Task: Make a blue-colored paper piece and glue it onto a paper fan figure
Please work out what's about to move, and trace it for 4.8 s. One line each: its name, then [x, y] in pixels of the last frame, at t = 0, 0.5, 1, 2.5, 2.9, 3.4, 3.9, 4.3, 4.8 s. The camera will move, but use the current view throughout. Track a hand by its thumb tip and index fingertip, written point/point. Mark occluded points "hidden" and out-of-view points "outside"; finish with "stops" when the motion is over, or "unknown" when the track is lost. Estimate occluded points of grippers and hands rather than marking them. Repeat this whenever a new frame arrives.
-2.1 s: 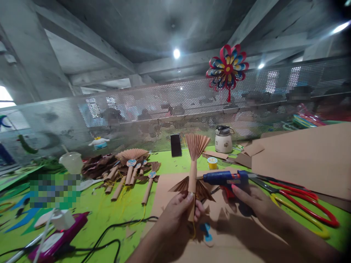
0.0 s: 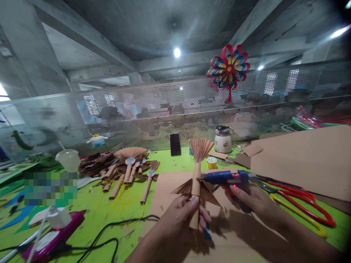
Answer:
blue hot glue gun: [230, 180] [233, 180] [230, 180] [228, 187] [229, 183] [228, 186] stops
right hand: [230, 187]/[234, 203] [232, 186]/[234, 201] [230, 187]/[234, 203] [228, 195]/[229, 200] [230, 194]/[232, 200] [228, 194]/[230, 201] [230, 196]/[226, 198] stops

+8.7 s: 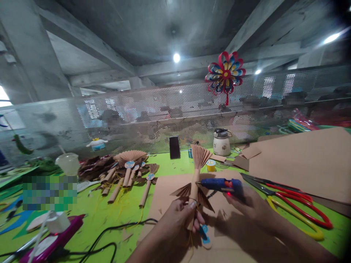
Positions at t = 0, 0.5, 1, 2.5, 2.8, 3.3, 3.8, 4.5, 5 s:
right hand: [226, 197]/[226, 203] [225, 198]/[224, 203] [225, 197]/[226, 204] [228, 195]/[234, 204] [227, 196]/[233, 204] [227, 197]/[234, 206] [228, 196]/[235, 206] [227, 197]/[234, 207] [228, 197]/[231, 205]

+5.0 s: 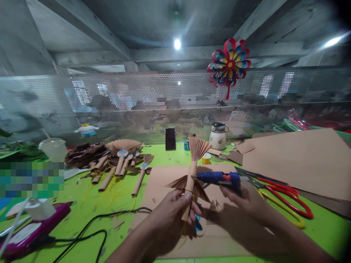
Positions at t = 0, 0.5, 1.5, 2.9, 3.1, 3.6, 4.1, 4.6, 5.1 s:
brown paper fan figure: [191, 178] [191, 179] [186, 174] [174, 167] stops
blue hot glue gun: [223, 180] [224, 179] [227, 176] [209, 185] [209, 190] stops
left hand: [191, 193]/[199, 212] [191, 192]/[200, 213] [188, 187]/[194, 204] [180, 181]/[182, 189] [180, 180]/[182, 188] [178, 179]/[182, 186] [179, 181]/[181, 188] stops
right hand: [223, 189]/[226, 196] [224, 189]/[228, 197] [226, 185]/[231, 192] [221, 188]/[214, 183] [221, 206]/[219, 210] [201, 238]/[207, 234] [200, 236]/[206, 230] [199, 232]/[205, 229] [203, 222]/[204, 229]

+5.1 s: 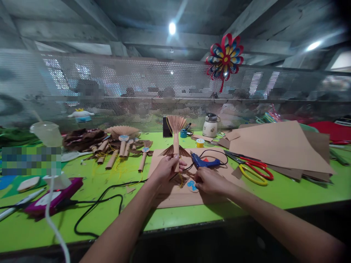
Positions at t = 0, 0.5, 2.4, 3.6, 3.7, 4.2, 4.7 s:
brown paper fan figure: [176, 144] [177, 144] [178, 147] [186, 133] [190, 138] [189, 143] [190, 144]
oval paper piece with blue markings: [192, 186] [192, 186] [199, 181] [241, 127] [227, 146] [211, 144] [209, 142]
left hand: [181, 156]/[182, 161] [180, 156]/[184, 161] [184, 157]/[183, 162] [194, 146]/[194, 150] [196, 148]/[197, 154] [197, 154]/[195, 160] [192, 152]/[197, 165]
right hand: [198, 183]/[199, 188] [198, 188]/[200, 189] [205, 181]/[205, 183] [251, 127]/[250, 125] [234, 143]/[232, 142] [216, 142]/[213, 141] [214, 141]/[213, 140]

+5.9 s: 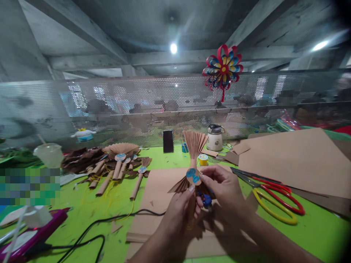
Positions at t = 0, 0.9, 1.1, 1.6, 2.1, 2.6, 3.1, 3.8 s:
left hand: [192, 185]/[203, 205] [194, 185]/[203, 206] [193, 184]/[203, 207] [197, 186]/[204, 210] [199, 186]/[205, 210] [200, 185]/[205, 212] [198, 185]/[205, 212] [195, 185]/[202, 213]
right hand: [199, 175]/[201, 176] [202, 179]/[204, 185] [203, 177]/[204, 182] [201, 178]/[204, 185] [200, 178]/[204, 186] stops

